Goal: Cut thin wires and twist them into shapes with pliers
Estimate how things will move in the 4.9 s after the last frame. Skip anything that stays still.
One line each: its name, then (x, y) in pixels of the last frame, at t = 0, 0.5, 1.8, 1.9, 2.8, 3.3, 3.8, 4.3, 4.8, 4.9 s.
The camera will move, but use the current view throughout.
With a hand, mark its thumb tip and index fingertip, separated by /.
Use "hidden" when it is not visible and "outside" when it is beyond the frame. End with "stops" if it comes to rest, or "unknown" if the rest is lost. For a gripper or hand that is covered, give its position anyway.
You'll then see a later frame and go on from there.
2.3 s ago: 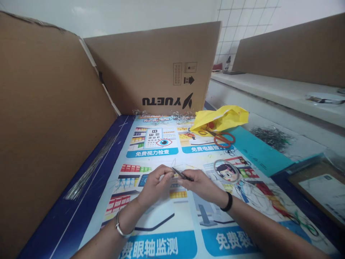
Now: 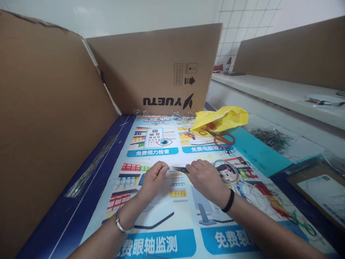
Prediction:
yellow-handled needle-nose pliers: (187, 170) (186, 171) (189, 174) (192, 174) (193, 176) (192, 178) (192, 178) (190, 175) stops
thin silver wire bent into loops: (171, 169) (173, 171) stops
left hand: (167, 167)/(168, 172) (169, 172)/(173, 174) (170, 171)/(172, 174) (169, 171)/(171, 174) (171, 173)/(174, 176) stops
right hand: (187, 171)/(190, 173) (191, 171)/(192, 174) (187, 178)/(191, 177) (190, 179)/(193, 178) (189, 182)/(192, 182) (189, 183)/(191, 184) (189, 182)/(192, 183) (188, 179)/(193, 179) stops

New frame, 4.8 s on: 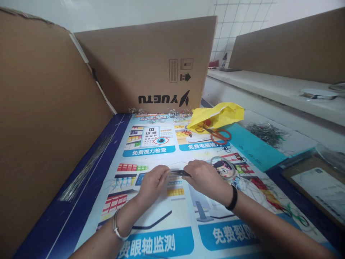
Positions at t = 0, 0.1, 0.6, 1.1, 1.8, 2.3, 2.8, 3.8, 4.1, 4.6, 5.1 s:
yellow-handled needle-nose pliers: (185, 173) (185, 174) (188, 170) (185, 172) (189, 165) (195, 164) stops
left hand: (167, 172)/(170, 174) (168, 172)/(170, 174) (162, 162)/(166, 169) (158, 161)/(162, 167) (160, 161)/(162, 167) (170, 167)/(171, 178) (167, 166)/(171, 178) (167, 165)/(170, 174) (166, 164)/(168, 173) (166, 164)/(168, 174) (166, 166)/(171, 174)
right hand: (184, 176)/(189, 176) (183, 177)/(189, 178) (183, 172)/(187, 176) (179, 175)/(187, 180) (186, 167)/(190, 164) (172, 173)/(175, 179) (180, 164)/(182, 170) (178, 168)/(178, 176) (177, 170)/(176, 176) (176, 169)/(174, 174) (179, 168)/(176, 172)

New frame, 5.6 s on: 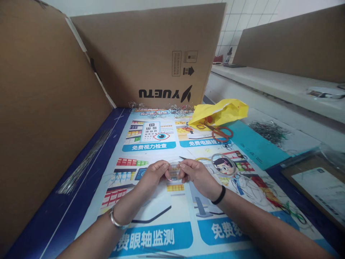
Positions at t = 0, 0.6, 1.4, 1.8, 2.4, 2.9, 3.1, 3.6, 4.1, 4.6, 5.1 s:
right hand: (180, 164)/(179, 169) (184, 161)/(181, 163) (178, 169)/(174, 168) (178, 168)/(177, 169) (181, 165)/(179, 166) (176, 170)/(173, 168) (175, 170)/(175, 167) (178, 174)/(174, 175) (174, 172)/(171, 171) (175, 168)/(176, 171) (175, 167)/(176, 171)

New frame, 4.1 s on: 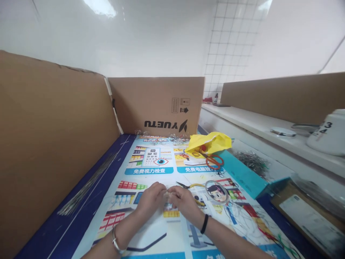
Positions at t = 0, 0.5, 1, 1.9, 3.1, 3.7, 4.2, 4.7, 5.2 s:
thin silver wire bent into loops: (167, 197) (170, 193) (169, 192) (168, 189) (166, 194) stops
left hand: (164, 189)/(166, 194) (165, 188)/(165, 193) (164, 186)/(165, 191) (161, 185)/(162, 184) (161, 201)/(161, 198) (161, 201)/(161, 198) (160, 202)/(160, 198) (161, 203)/(161, 198) (158, 201)/(163, 192)
right hand: (171, 196)/(168, 195) (171, 190)/(172, 194) (171, 189)/(172, 194) (172, 184)/(171, 187) (168, 201)/(166, 185) (169, 201)/(163, 185) (169, 201)/(163, 186) (169, 201)/(162, 186) (168, 197)/(166, 184)

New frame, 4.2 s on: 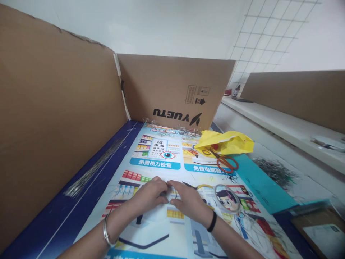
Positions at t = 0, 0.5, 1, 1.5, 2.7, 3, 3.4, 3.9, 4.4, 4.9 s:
thin silver wire bent into loops: (170, 193) (170, 192) (170, 192) (173, 195) (156, 161) (166, 171) (166, 172) (162, 163) (164, 162) hidden
left hand: (164, 200)/(165, 196) (165, 201)/(165, 196) (163, 200)/(168, 190) (166, 200)/(167, 202) (154, 158)/(154, 160) (163, 172)/(161, 175) (162, 174)/(161, 176) (162, 169)/(164, 159) (163, 169)/(165, 160) (164, 167)/(164, 161)
right hand: (174, 201)/(168, 183) (174, 201)/(168, 184) (174, 197)/(172, 182) (189, 182)/(184, 180) (186, 188)/(182, 189) stops

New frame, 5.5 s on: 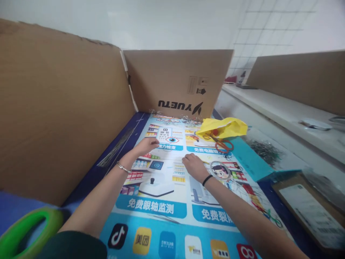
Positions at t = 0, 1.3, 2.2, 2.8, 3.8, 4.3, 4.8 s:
thin straight silver wire: hidden hidden hidden (165, 203) (173, 188) (171, 184) (171, 181)
left hand: (159, 145)/(159, 146) (133, 165)/(134, 165) (141, 163)/(139, 167) (160, 193)/(159, 196) (168, 192)/(168, 193) (165, 187)/(165, 188) (162, 186)/(164, 187)
right hand: (186, 163)/(185, 163) (166, 225)/(162, 210) (165, 224)/(165, 228) (171, 216)/(170, 218) (179, 189)/(176, 196) (176, 186)/(174, 190) (179, 184)/(174, 186)

